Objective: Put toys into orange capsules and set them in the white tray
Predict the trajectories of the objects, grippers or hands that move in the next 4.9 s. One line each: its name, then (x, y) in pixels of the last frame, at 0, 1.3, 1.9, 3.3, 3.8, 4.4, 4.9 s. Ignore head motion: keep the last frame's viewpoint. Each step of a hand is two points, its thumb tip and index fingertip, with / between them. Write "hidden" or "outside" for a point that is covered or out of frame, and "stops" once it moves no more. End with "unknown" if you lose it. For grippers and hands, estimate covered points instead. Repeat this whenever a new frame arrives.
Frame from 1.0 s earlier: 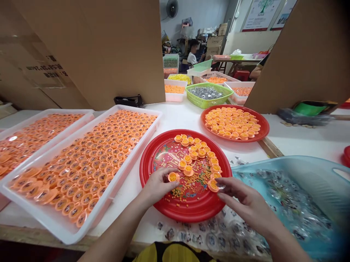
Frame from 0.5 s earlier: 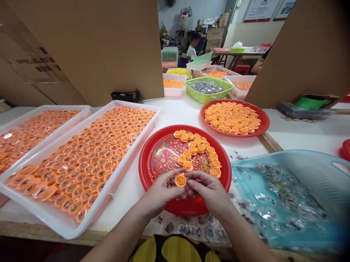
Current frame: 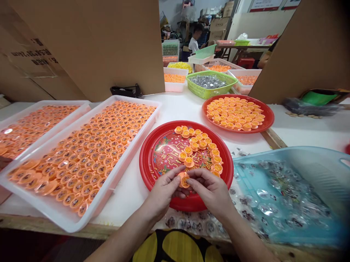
orange capsule: (184, 180) (189, 183) (191, 181) (102, 174) (49, 191) hidden hidden
clear printed toy disc: (186, 180) (192, 184) (193, 183) (101, 172) (48, 189) hidden hidden
left hand: (184, 176)/(187, 169) (191, 183)/(190, 177) (190, 178)/(192, 173) (105, 179)/(105, 173) (49, 188)/(46, 183) (113, 171)/(115, 163) (182, 160)/(184, 156)
right hand: (188, 179)/(187, 176) (195, 187)/(190, 180) (194, 185)/(191, 182) unknown

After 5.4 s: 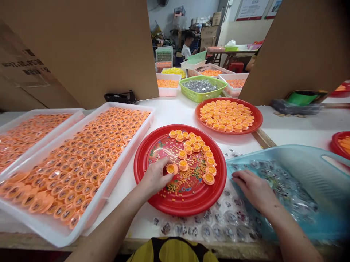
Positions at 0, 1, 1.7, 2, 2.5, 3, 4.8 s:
orange capsule: (171, 169) (176, 184) (184, 195) (185, 191) (186, 191) (184, 191) hidden
clear printed toy disc: hidden (177, 183) (185, 195) (186, 189) (187, 190) (185, 192) hidden
left hand: (171, 173)/(174, 168) (181, 192)/(177, 181) (189, 204)/(191, 188) (187, 200)/(191, 189) (181, 195)/(193, 184) (188, 194)/(184, 182) (88, 188)/(91, 182)
right hand: (235, 177)/(232, 177) (181, 181)/(175, 178) (191, 197)/(177, 193) (190, 195)/(185, 189) (191, 193)/(183, 187) (190, 194)/(185, 189) (241, 182)/(239, 174)

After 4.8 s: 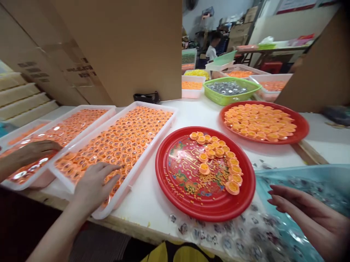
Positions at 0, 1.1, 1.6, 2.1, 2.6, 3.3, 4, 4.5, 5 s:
orange capsule: (204, 169) (202, 176) (195, 178) (204, 184) (201, 187) (206, 191) stops
clear printed toy disc: hidden (285, 189) (241, 187) (205, 184) (203, 187) (208, 192) stops
left hand: (120, 174)/(122, 169) (204, 180)/(205, 166) (204, 186)/(201, 175) (205, 181)/(204, 177) (204, 185)/(199, 181) (211, 193)/(208, 186) (211, 194)/(209, 184) (211, 193)/(209, 183) (210, 192)/(211, 184)
right hand: (279, 201)/(276, 190) (284, 192)/(282, 190) (246, 190)/(240, 183) (208, 185)/(206, 184) (206, 189)/(204, 192) (209, 198)/(207, 188) (212, 198)/(209, 190) stops

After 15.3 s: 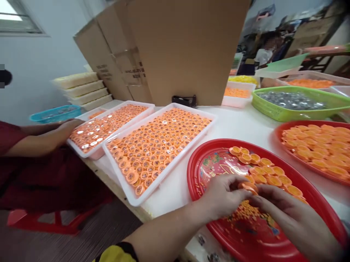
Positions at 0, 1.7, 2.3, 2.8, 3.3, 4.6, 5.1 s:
orange capsule: (248, 188) (146, 181) hidden hidden hidden hidden hidden
orange capsule: (248, 181) (248, 181) (248, 181) (245, 183) (243, 184) (248, 202) (245, 201)
clear printed toy disc: hidden hidden hidden hidden hidden (263, 203) (251, 201)
left hand: (256, 194)/(257, 187) (149, 186)/(154, 183) unknown

